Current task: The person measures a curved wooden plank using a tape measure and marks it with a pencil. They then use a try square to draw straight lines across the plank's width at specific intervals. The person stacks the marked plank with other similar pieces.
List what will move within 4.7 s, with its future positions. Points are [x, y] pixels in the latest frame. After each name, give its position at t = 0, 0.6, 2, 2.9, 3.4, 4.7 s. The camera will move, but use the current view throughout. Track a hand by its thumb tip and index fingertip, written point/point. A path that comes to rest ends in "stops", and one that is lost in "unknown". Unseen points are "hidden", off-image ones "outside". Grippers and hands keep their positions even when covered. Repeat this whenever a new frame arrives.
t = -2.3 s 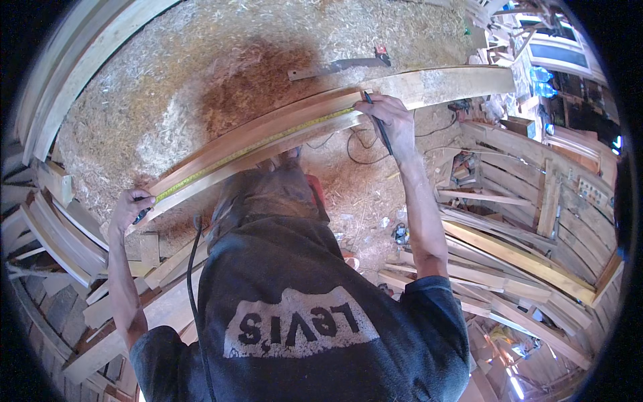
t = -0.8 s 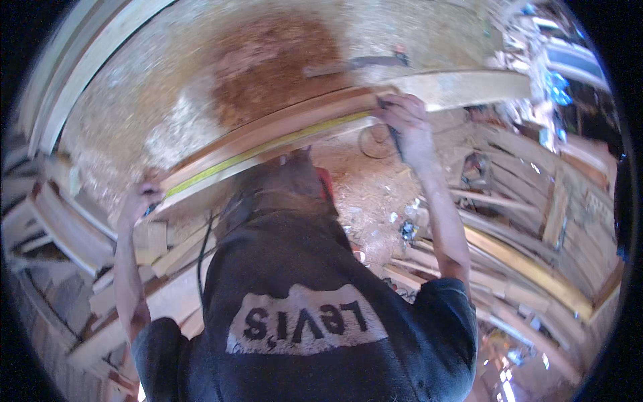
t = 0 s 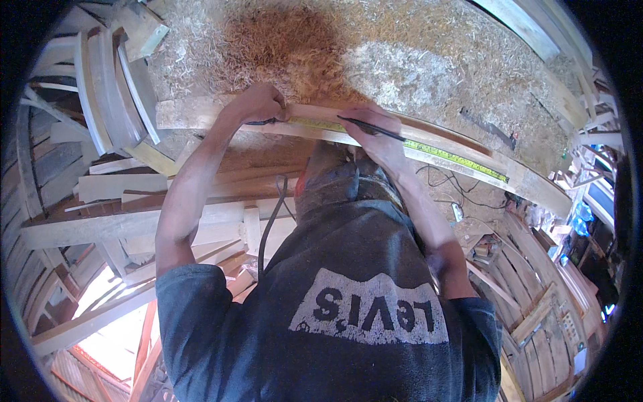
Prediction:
black pencil: [372, 128] [372, 131] [377, 127] [366, 130] [365, 130] [456, 165]
left hand: [282, 118]/[279, 116] [286, 118]/[284, 118] [285, 117]/[281, 117] [289, 118]/[282, 118] [286, 119]/[282, 118] [278, 116]/[265, 117]
right hand: [348, 124]/[346, 114] [344, 127]/[349, 127] [346, 122]/[349, 122] [340, 127]/[341, 125] [338, 127]/[340, 125] [460, 143]/[453, 127]

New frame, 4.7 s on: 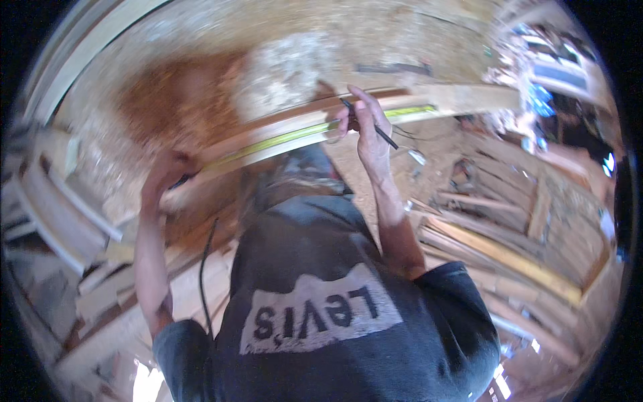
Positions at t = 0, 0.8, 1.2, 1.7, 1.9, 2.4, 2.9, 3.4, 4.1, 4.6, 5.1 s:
black pencil: [370, 125] [277, 133] [278, 135] [278, 136] [288, 120] [393, 140] [373, 137] [409, 130] [413, 133] [415, 134] [423, 128]
left hand: [197, 167]/[188, 173] [204, 164]/[200, 167] [204, 165]/[201, 167] [203, 167]/[200, 166] [203, 166]/[201, 166] [200, 166]/[194, 171] [191, 175]/[188, 179] [194, 179]/[191, 185] [194, 180]/[194, 183] [195, 183]/[195, 182] [202, 175]/[199, 179]
right hand: [362, 102]/[350, 90] [254, 146]/[256, 143] [254, 147]/[257, 143] [253, 147]/[256, 143] [258, 128]/[259, 126] [386, 112]/[382, 120] [365, 119]/[362, 128] [406, 117]/[405, 114] [405, 125]/[406, 117] [408, 128]/[409, 117] [417, 123]/[416, 118]

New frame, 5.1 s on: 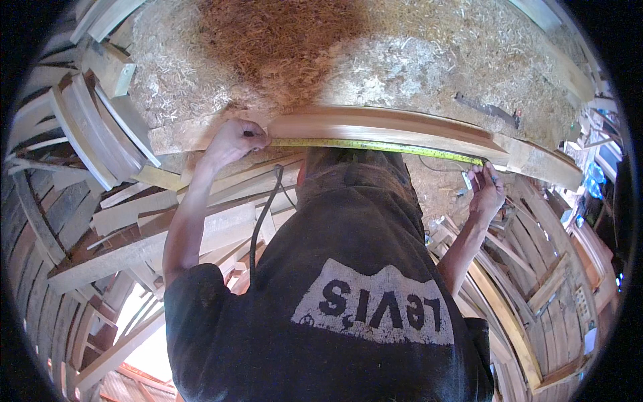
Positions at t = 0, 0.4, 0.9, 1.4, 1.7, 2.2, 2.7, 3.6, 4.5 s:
tape measure with yellow blade: [253, 140] [255, 136] [275, 155] [345, 117] [392, 97] stops
black pencil: [489, 176] [489, 174] [504, 145] [517, 114] [513, 101] [558, 146] [589, 194] [427, 126] [427, 126]
try square with red handle: [489, 110] [489, 110] [489, 110] [489, 110] [489, 108] [582, 129] [588, 182] [332, 124] [333, 113]
short wooden plank: [387, 129] [387, 129] [387, 129] [387, 129] [387, 129] [387, 129] [401, 130] [384, 141] [375, 124]
left hand: [268, 142]/[263, 143] [267, 139]/[264, 140] [291, 161]/[287, 157] [418, 65]/[399, 44] [470, 155]/[473, 121] [221, 172]/[198, 192] [471, 169]/[491, 155] [357, 160]/[352, 152] [351, 141]/[351, 137]
right hand: [486, 169]/[487, 163] [488, 168]/[487, 161] [443, 175]/[446, 154] [506, 119]/[506, 108] [507, 119]/[504, 106] [579, 128]/[573, 122] [590, 177]/[587, 167] [409, 152]/[404, 106] [411, 146]/[402, 111]

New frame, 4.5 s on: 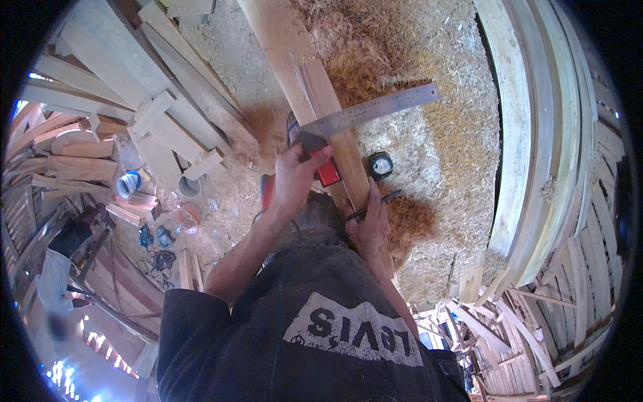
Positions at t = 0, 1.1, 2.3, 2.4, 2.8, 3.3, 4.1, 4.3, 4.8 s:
black pencil: [374, 205] [349, 95] [403, 108] [400, 109] [392, 106] [355, 99] [402, 299] [352, 306] [335, 246]
try square with red handle: [347, 120] [335, 123] [345, 127] [345, 127] [341, 128] [336, 130] [459, 273] [417, 280] [400, 252]
left hand: [328, 149]/[328, 146] [329, 150]/[328, 142] [332, 154]/[329, 150] [332, 154]/[329, 150] [333, 155]/[331, 149] [333, 155]/[331, 149] [361, 263]/[379, 260] [350, 224]/[377, 213] [337, 233]/[371, 253]
right hand: [346, 202]/[373, 178] [339, 99]/[348, 97] [387, 102]/[382, 103] [385, 102]/[379, 104] [375, 99]/[369, 104] [343, 104]/[352, 104] [404, 274]/[410, 268] [357, 289]/[359, 292] [350, 234]/[355, 232]

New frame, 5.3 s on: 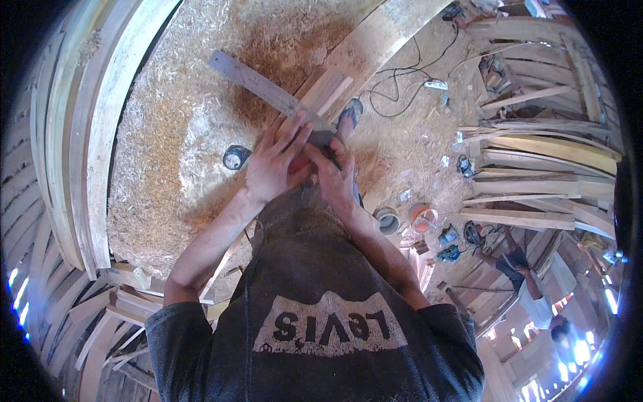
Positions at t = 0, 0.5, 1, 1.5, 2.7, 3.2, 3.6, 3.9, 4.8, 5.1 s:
black pencil: [335, 161] [334, 159] [335, 155] [335, 106] [340, 148] [351, 132] [360, 113] [352, 111] [467, 180] [451, 183]
try square with red handle: [285, 103] [284, 103] [284, 103] [284, 100] [288, 98] [287, 99] [289, 98] [288, 97] [470, 107] [444, 109]
left hand: [308, 168]/[310, 125] [309, 168]/[311, 125] [312, 165]/[311, 124] [313, 161]/[310, 124] [311, 160]/[313, 121] [314, 157]/[311, 120] [315, 157]/[310, 120] [316, 158]/[313, 121] [274, 186]/[254, 152] [290, 183]/[261, 147]
right hand: [309, 150]/[308, 142] [310, 150]/[309, 140] [320, 145]/[318, 142] [317, 105]/[316, 104] [316, 141]/[316, 135] [343, 127]/[340, 120] [340, 108]/[339, 108] [331, 110]/[331, 107] [454, 157]/[458, 147] [436, 163]/[439, 151]

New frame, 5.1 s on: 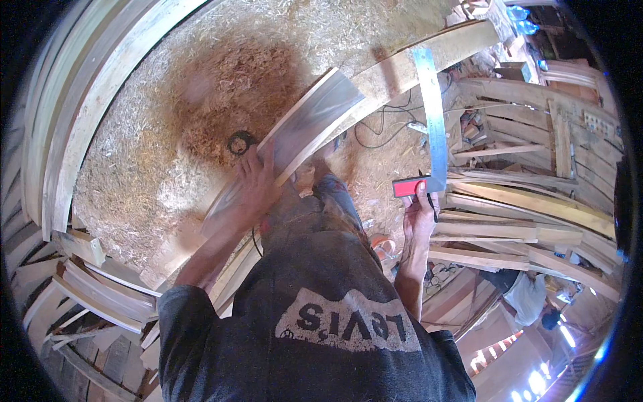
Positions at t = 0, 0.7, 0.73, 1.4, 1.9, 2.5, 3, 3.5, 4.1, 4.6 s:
black pencil: [432, 205] [431, 178] [429, 173] [395, 154] [337, 136] [344, 143] [339, 102] [355, 131] [336, 125] [332, 112]
try square with red handle: [437, 144] [355, 140] [357, 135] [314, 131] [313, 133] [312, 130] [313, 132] [316, 129] stops
short wooden plank: [281, 149] [278, 165] stops
left hand: [282, 182]/[267, 140] [332, 169]/[341, 167] [324, 163]/[334, 161] [290, 135]/[278, 114] [290, 140]/[281, 117] [290, 138]/[281, 115] [290, 139]/[280, 117] [293, 136]/[282, 113] stops
right hand: [422, 187]/[426, 178] [393, 170]/[426, 150] [391, 167]/[417, 149] [386, 148]/[381, 144] [328, 130]/[325, 118] [336, 137]/[329, 126] [324, 98]/[320, 94] [344, 124]/[339, 117] [326, 118]/[321, 109] [322, 108]/[317, 103]

